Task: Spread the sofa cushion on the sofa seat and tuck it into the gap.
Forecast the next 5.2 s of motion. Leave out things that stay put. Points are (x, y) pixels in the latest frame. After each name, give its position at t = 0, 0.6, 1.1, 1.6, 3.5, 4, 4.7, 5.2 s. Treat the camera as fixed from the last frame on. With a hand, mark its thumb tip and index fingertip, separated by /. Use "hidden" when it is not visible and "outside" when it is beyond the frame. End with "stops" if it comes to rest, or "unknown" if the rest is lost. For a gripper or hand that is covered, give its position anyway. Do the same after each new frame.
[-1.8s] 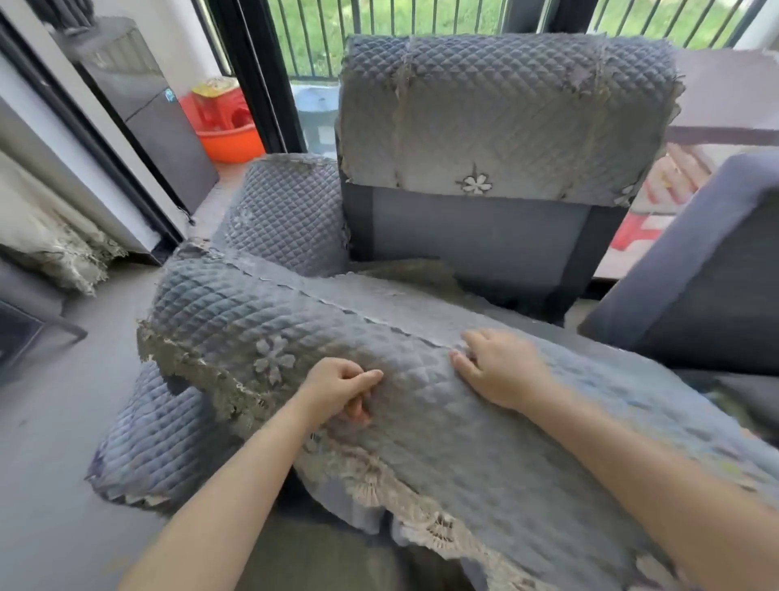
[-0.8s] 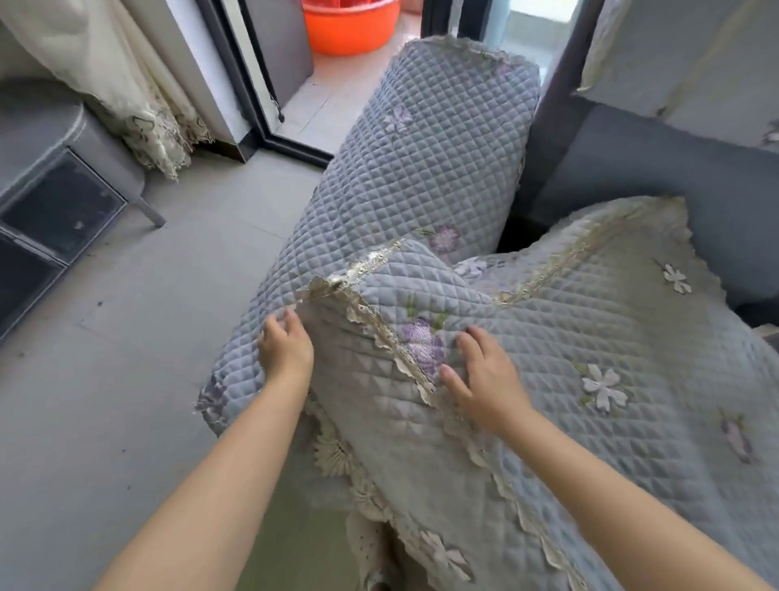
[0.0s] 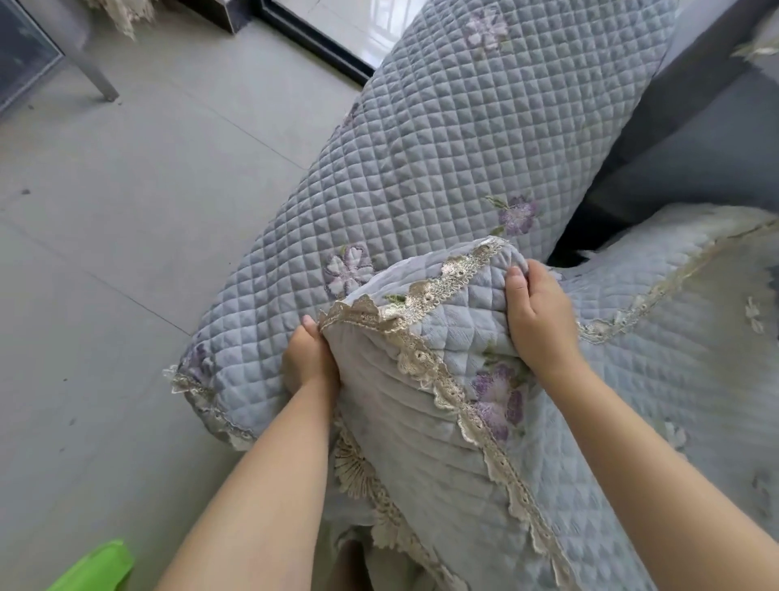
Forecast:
seat cushion with gray quilted floral cover: (633, 451) (698, 454) (701, 370) (690, 384) (699, 364) (642, 358) (749, 370) (696, 393)
left hand: (298, 316)/(314, 340) (486, 227)/(455, 252) (539, 269)/(508, 260) (443, 247)/(424, 237) unknown
right hand: (510, 269)/(506, 291) (549, 279)/(524, 297) (495, 294)/(492, 307) (486, 288)/(499, 279) (737, 277)/(718, 271) (718, 266)/(699, 280) outside (761, 234)/(726, 247)

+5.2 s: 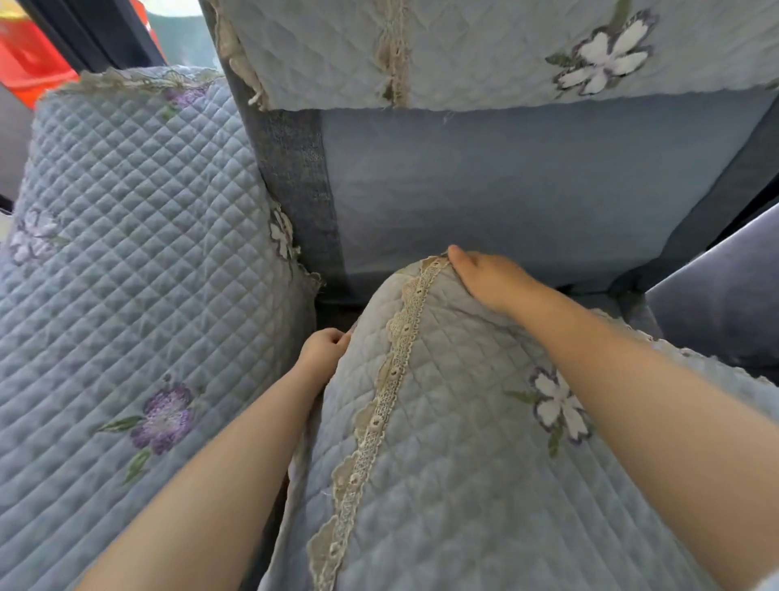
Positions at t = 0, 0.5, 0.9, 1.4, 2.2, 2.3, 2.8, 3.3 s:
seat cushion with gray quilted floral cover: (536, 487) (519, 552) outside outside outside outside outside outside
left hand: (355, 332)/(357, 350) (315, 426)/(316, 424) outside outside outside outside outside outside
right hand: (450, 247)/(454, 266) (415, 321)/(419, 286) (319, 506)/(332, 422) outside outside outside outside outside

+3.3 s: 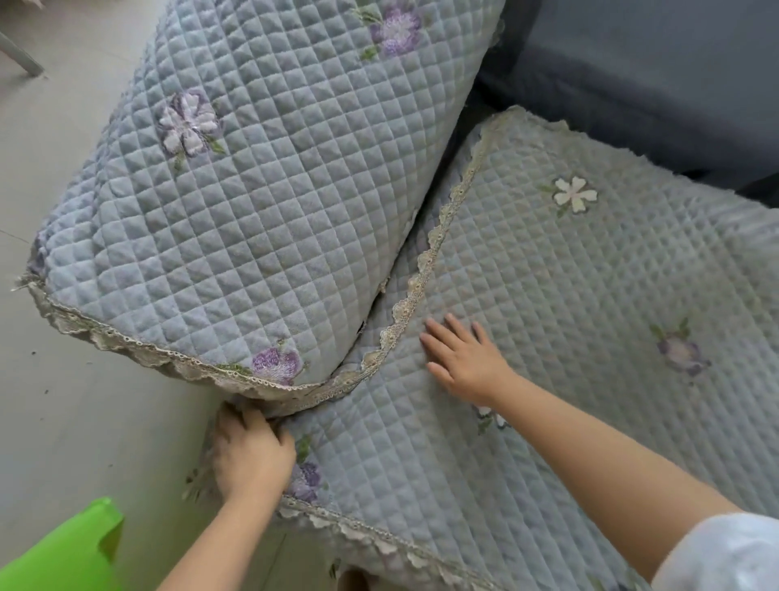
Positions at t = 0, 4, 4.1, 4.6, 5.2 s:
seat cushion with gray quilted floral cover: (645, 359) (477, 395) (491, 394) (654, 382) (724, 395)
left hand: (295, 452)/(259, 438) (207, 344)/(237, 350) (193, 351)/(221, 362) (342, 446)/(344, 454) (591, 538)/(581, 552)
right hand: (426, 360)/(418, 327) (293, 466)/(283, 462) (298, 474)/(284, 487) (444, 510)/(432, 515) outside

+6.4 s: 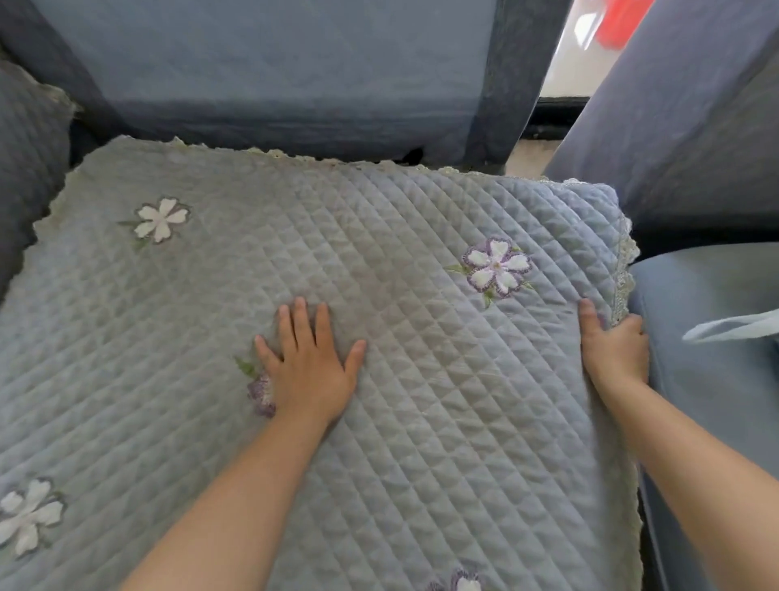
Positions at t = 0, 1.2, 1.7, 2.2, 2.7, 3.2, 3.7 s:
seat cushion with gray quilted floral cover: (329, 396) (304, 340) (284, 340) (283, 333) (289, 340) (279, 325) (283, 308)
left hand: (356, 332)/(314, 296) (294, 277)/(266, 244) (283, 265)/(255, 231) (271, 234)/(258, 230) (266, 210)/(246, 171) (249, 198)/(244, 169) (80, 370)/(55, 340)
right hand: (586, 298)/(627, 316) (552, 218)/(575, 251) (550, 217)/(576, 245) (552, 223)/(574, 260) (557, 248)/(583, 279) (327, 269)/(367, 266) (329, 257)/(367, 223)

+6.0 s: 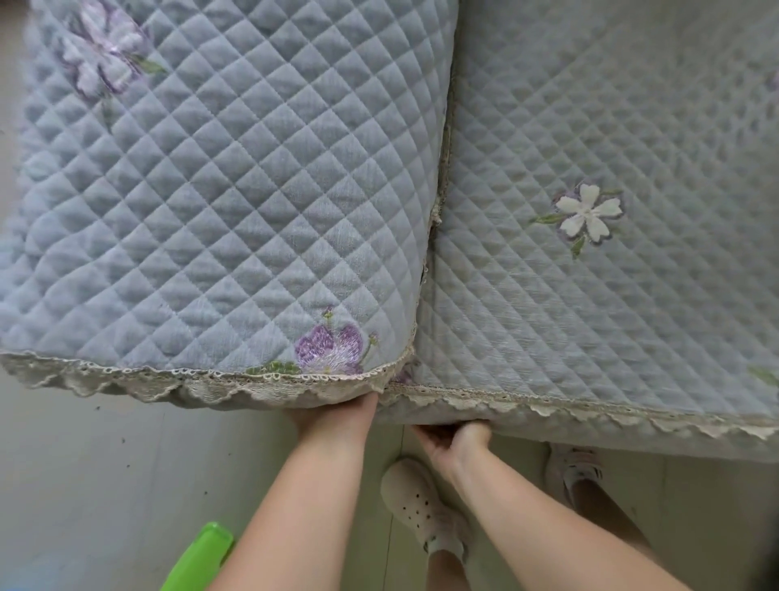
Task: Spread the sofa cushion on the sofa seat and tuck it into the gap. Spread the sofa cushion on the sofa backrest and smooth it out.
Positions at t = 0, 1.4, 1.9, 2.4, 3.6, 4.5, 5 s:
seat cushion with gray quilted floral cover: (645, 195) hidden hidden (629, 203) stops

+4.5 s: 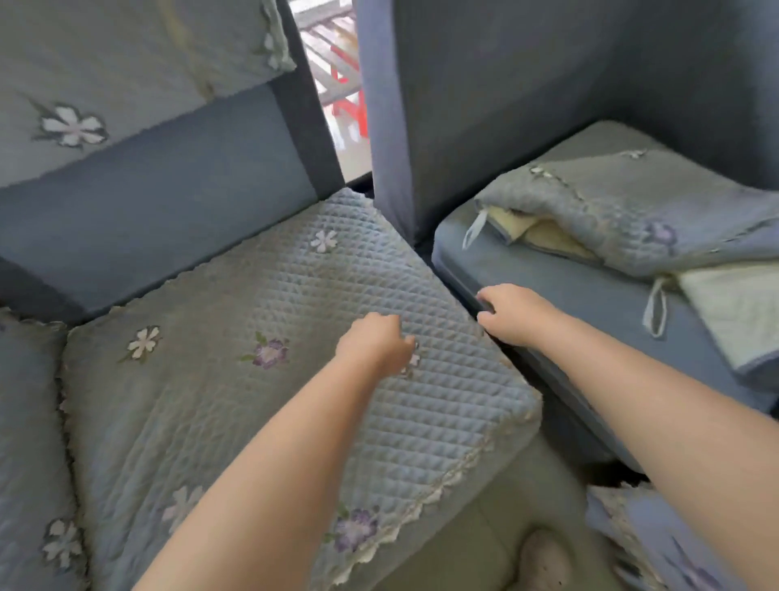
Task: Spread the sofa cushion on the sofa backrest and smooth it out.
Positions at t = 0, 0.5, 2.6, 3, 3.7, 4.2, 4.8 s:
gray quilted cover with tie straps: (657, 232) (657, 232) (753, 227) (658, 183) outside (232, 327) (232, 327)
left hand: (409, 331)/(394, 325) (585, 231)/(558, 224) (703, 156)/(690, 163) (581, 71)/(597, 49) unknown
right hand: (479, 307)/(473, 293) (696, 265)/(681, 264) outside (670, 128)/(665, 72) outside (553, 181)/(555, 194) (762, 229)/(760, 242)

